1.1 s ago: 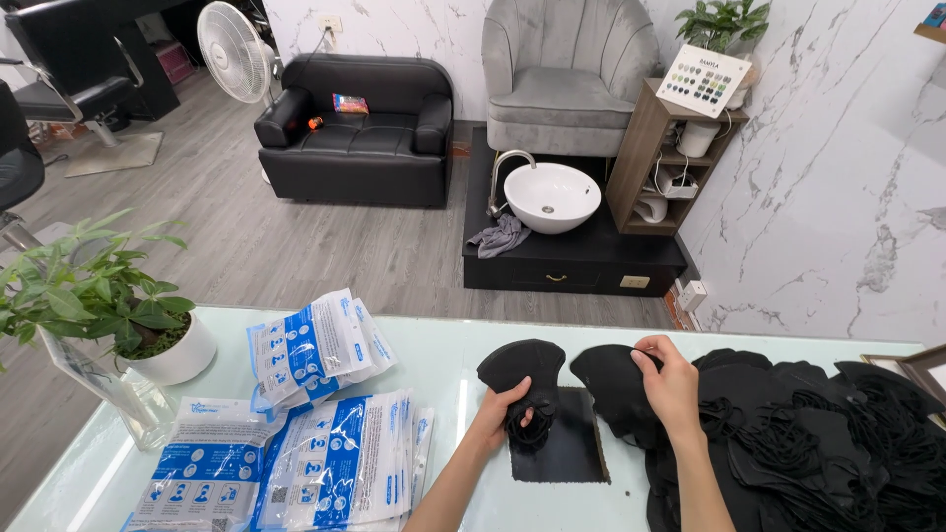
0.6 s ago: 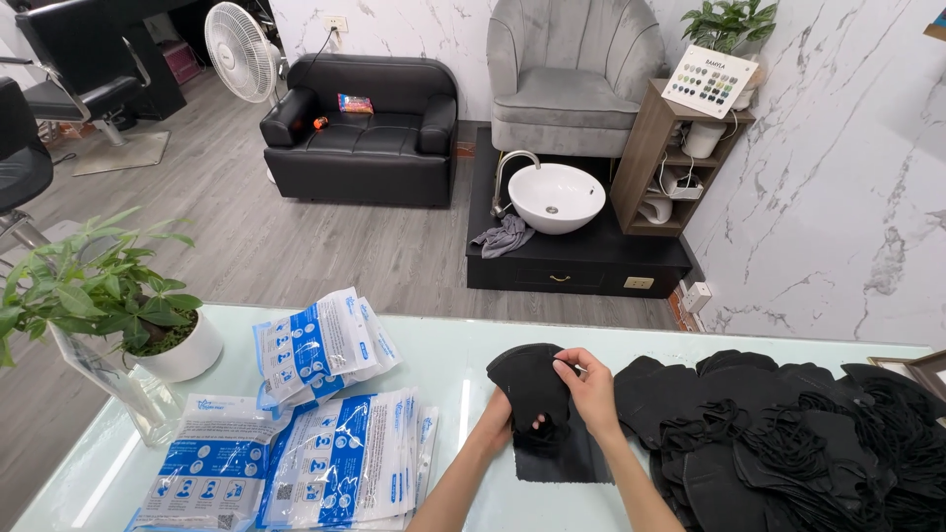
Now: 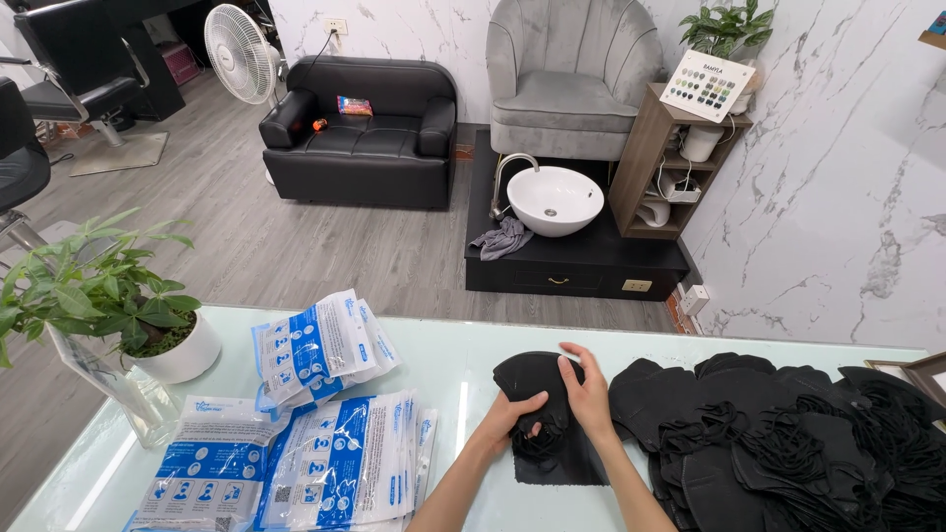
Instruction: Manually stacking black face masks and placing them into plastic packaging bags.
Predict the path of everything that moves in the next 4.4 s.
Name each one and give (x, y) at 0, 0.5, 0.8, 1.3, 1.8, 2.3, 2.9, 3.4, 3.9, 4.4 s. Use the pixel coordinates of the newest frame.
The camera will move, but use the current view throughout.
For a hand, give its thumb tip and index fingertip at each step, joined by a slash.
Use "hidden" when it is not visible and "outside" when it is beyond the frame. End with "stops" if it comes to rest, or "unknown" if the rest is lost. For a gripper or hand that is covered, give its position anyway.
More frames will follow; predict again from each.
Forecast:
black face mask: hidden hidden hidden hidden hidden (671, 427) (671, 429) (620, 391) (532, 379) (528, 380)
left hand: (549, 393)/(546, 385) (549, 393)/(547, 388) (549, 392)/(547, 389) (548, 391)/(545, 387) (548, 390)/(544, 387) (546, 387)/(542, 385) (539, 379)/(536, 378) (535, 375)/(537, 378) (474, 359)/(540, 365) (550, 397)/(548, 395)
right hand: (562, 359)/(557, 350) (587, 356)/(573, 351) (643, 356)/(645, 346) (638, 381)/(657, 364) (650, 382)/(653, 381) (656, 391)/(663, 393) (672, 380)/(664, 380) (652, 370)/(651, 358) (558, 353)/(553, 347) (559, 351)/(545, 346)

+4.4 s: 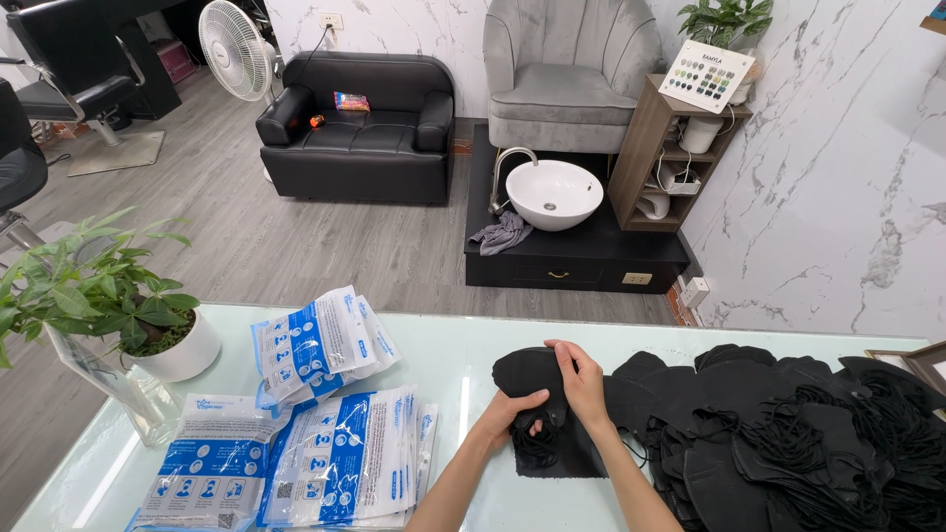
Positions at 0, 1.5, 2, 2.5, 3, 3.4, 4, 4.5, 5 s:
black face mask: (630, 400) (625, 376) (591, 393) (546, 385) (540, 384) hidden hidden hidden hidden
black face mask: hidden hidden hidden hidden (658, 393) (658, 393) (658, 393) (654, 397) (627, 383)
left hand: (551, 393)/(550, 391) (533, 371)/(532, 380) (514, 359)/(536, 371) (528, 378)/(557, 378) (563, 413)/(563, 407) (557, 401)/(547, 410) (552, 396)/(545, 398) (551, 393)/(547, 392) (546, 386)/(542, 380)
right hand: (560, 346)/(546, 341) (642, 356)/(644, 360) (604, 368)/(601, 367) (566, 365)/(566, 362) (567, 362)/(556, 353) (631, 348)/(626, 340) (659, 382)/(678, 360) (674, 376)/(669, 377) (657, 359)/(654, 357)

